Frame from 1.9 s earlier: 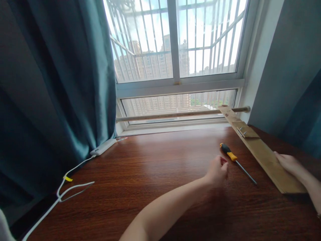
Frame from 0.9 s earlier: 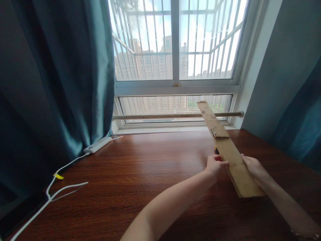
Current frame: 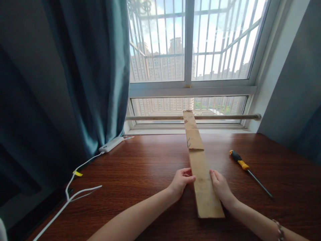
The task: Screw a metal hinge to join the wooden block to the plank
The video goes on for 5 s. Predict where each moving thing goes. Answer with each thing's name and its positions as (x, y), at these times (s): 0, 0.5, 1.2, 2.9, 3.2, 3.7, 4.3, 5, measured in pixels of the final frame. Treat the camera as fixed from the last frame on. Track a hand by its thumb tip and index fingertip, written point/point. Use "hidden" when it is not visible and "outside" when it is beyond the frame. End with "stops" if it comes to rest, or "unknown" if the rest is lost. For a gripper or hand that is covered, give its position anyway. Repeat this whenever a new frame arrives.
small wooden block: (195, 142) (196, 144) (196, 143) (179, 145) stops
black and yellow screwdriver: (243, 165) (243, 165) (243, 165) (242, 159) (234, 129) (205, 129) (207, 131) (202, 131)
left hand: (198, 178)/(198, 172) (199, 179)/(200, 173) (196, 156)/(190, 141) (185, 147)/(182, 143) stops
right hand: (209, 169)/(208, 178) (210, 170)/(207, 178) (202, 151)/(206, 144) (235, 150)/(238, 150) (236, 124)/(239, 124) (208, 126)/(210, 127) (209, 128)/(211, 128) (204, 133)/(206, 129)

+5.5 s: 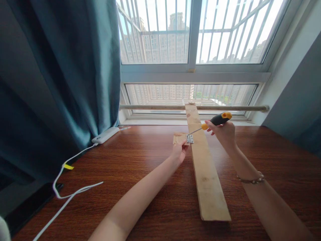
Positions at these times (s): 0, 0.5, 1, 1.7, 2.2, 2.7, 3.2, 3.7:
right hand: (206, 121)/(209, 124) (207, 126)/(209, 122) (209, 121)/(214, 123) (208, 123)/(212, 123) (208, 122)/(213, 123) (207, 124)/(211, 122) (208, 127)/(211, 125) (213, 120)/(216, 122)

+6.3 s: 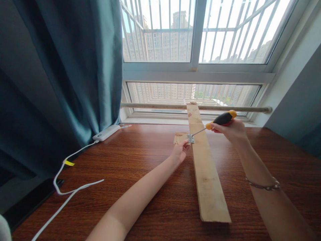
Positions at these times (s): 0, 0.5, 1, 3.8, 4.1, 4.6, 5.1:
black and yellow screwdriver: (211, 125) (207, 124) (217, 123) hidden (280, 152) (217, 156) (213, 158)
right hand: (210, 124)/(215, 125) (212, 125)/(214, 119) (218, 116)/(223, 120) unknown

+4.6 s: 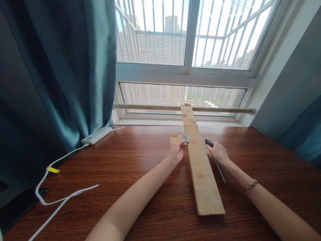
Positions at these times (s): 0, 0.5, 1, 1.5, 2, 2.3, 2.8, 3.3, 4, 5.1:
black and yellow screwdriver: (212, 151) (209, 154) (209, 144) stops
right hand: (208, 145)/(212, 147) (203, 148)/(209, 150) (204, 144)/(209, 142) (183, 136)/(183, 135) stops

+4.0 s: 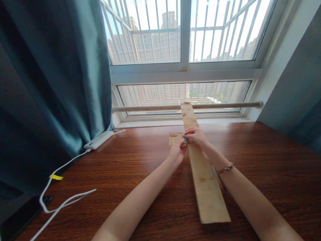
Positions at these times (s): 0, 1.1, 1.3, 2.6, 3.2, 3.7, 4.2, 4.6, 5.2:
small metal screw: hidden hidden hidden hidden hidden hidden hidden (188, 134) (208, 133)
right hand: (185, 136)/(184, 135) (184, 137)/(183, 135) (184, 137)/(184, 135) (185, 135)/(185, 135) (186, 131)/(186, 130) (186, 141)/(186, 140) (184, 142)/(185, 142) (189, 133)/(190, 134) (208, 135)/(209, 134)

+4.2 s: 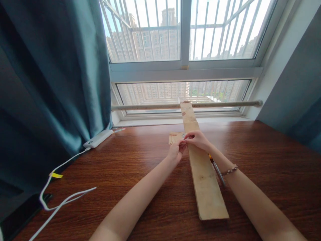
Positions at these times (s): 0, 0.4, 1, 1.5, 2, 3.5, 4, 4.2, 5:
black and yellow screwdriver: (211, 157) (211, 157) (211, 157) (211, 157) (211, 157) (211, 157) (211, 155) (222, 134) (206, 123)
small metal screw: hidden (188, 132) (207, 131) (218, 152) stops
right hand: (184, 140)/(184, 141) (188, 132)/(189, 132) (208, 134)/(208, 133) (217, 150)/(216, 149) (220, 148)/(217, 150) (219, 142)/(219, 146) (209, 150)/(213, 151) (221, 128)/(221, 132) (209, 118)/(211, 119)

